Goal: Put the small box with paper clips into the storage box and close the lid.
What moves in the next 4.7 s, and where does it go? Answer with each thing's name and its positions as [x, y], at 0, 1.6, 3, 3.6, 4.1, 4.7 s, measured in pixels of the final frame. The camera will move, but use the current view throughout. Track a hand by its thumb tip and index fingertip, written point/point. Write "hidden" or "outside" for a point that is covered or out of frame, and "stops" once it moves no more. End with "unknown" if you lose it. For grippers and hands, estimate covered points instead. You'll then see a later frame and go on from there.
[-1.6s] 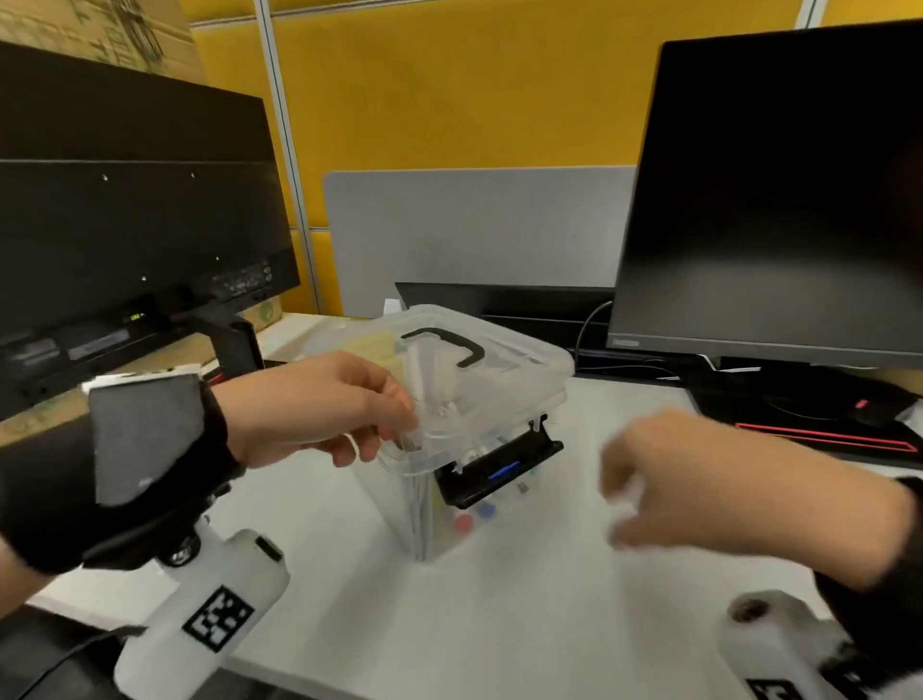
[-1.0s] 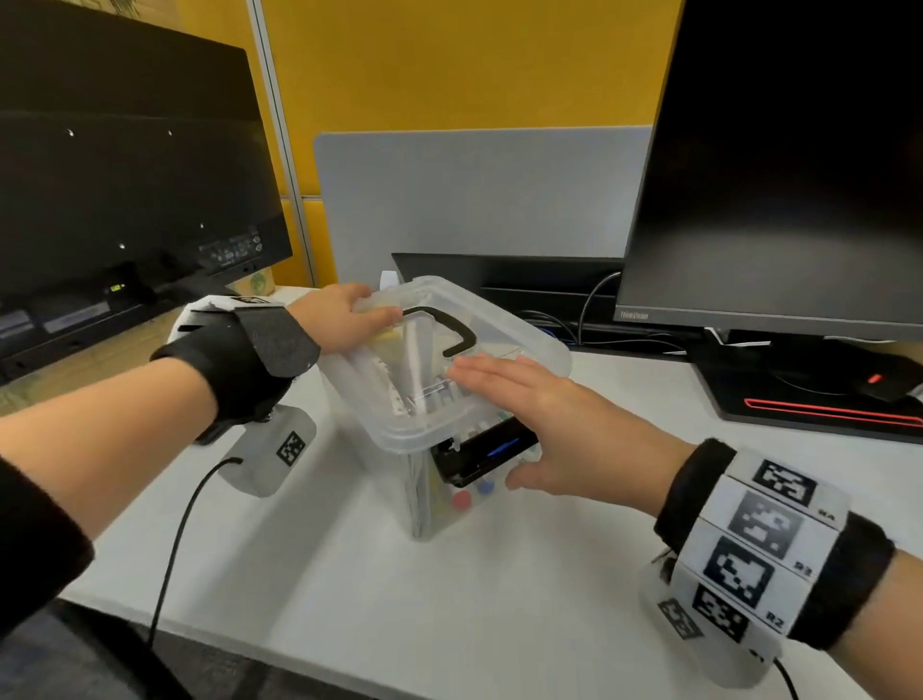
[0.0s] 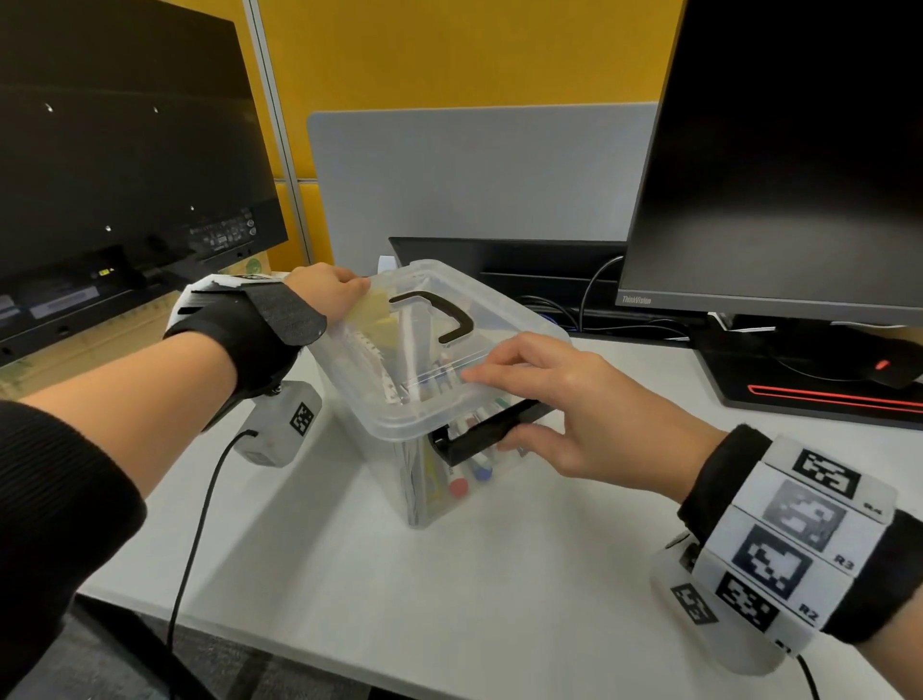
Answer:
clear plastic storage box: [433, 436] hidden [511, 460] stops
clear lid with black handle: [430, 339] [453, 329] [453, 329] [473, 300] [623, 410] [770, 518]

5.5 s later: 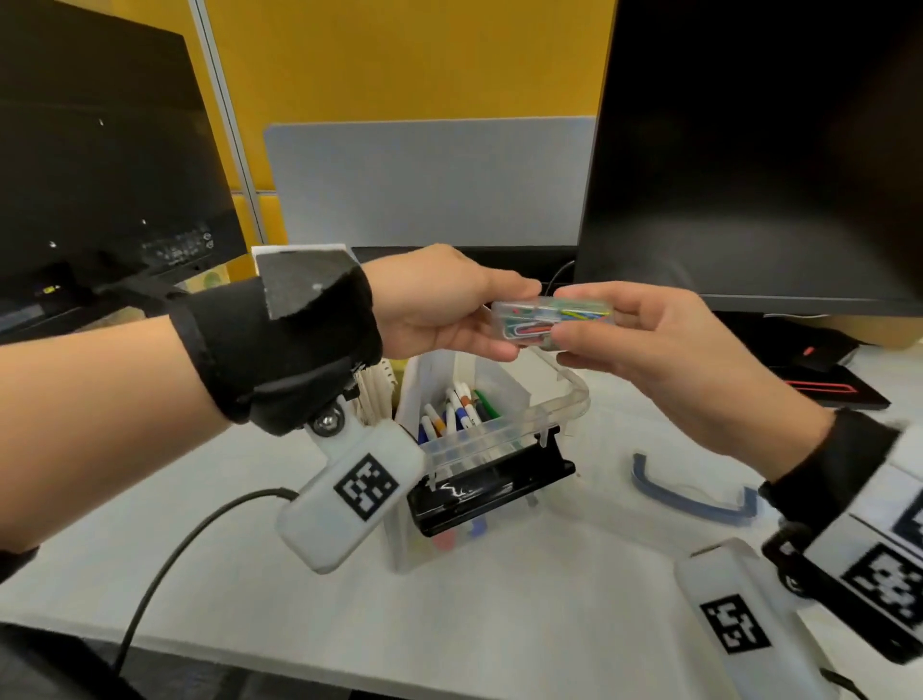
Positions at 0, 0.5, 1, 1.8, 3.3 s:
small clear box of paper clips: [551, 320] [597, 324] [578, 335] [585, 341] hidden
left hand: [541, 279]/[544, 310] [614, 334]/[529, 295] [563, 222]/[518, 222] [600, 297]/[636, 317] unknown
right hand: [546, 341]/[545, 298] [580, 331]/[563, 300] [598, 356]/[574, 291] [600, 370]/[572, 318] unknown

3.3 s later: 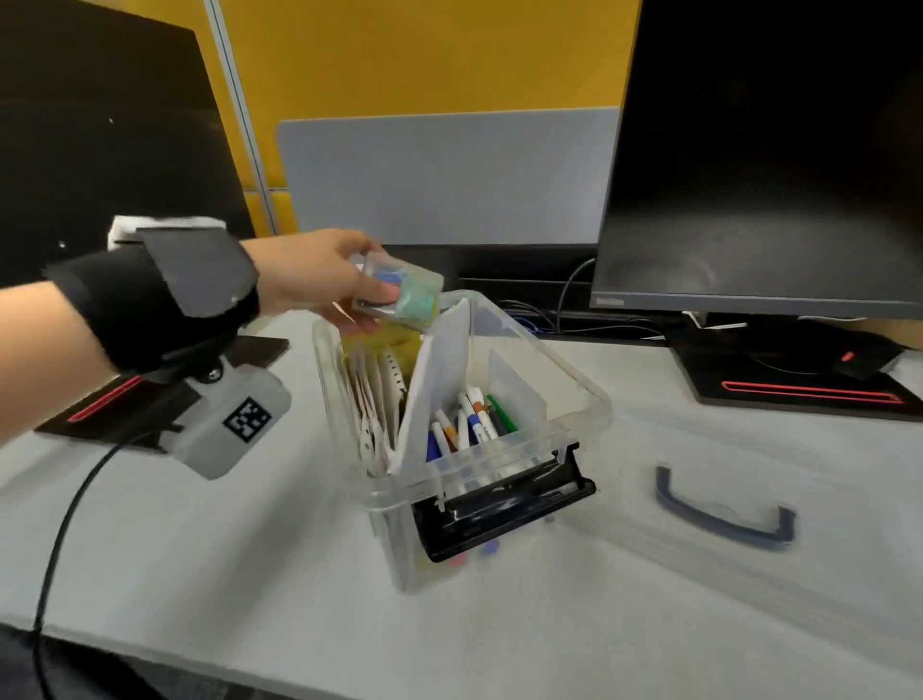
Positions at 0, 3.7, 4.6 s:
clear plastic storage box: [459, 447] [459, 447] [441, 486]
clear lid with black handle: [743, 512] hidden [453, 382]

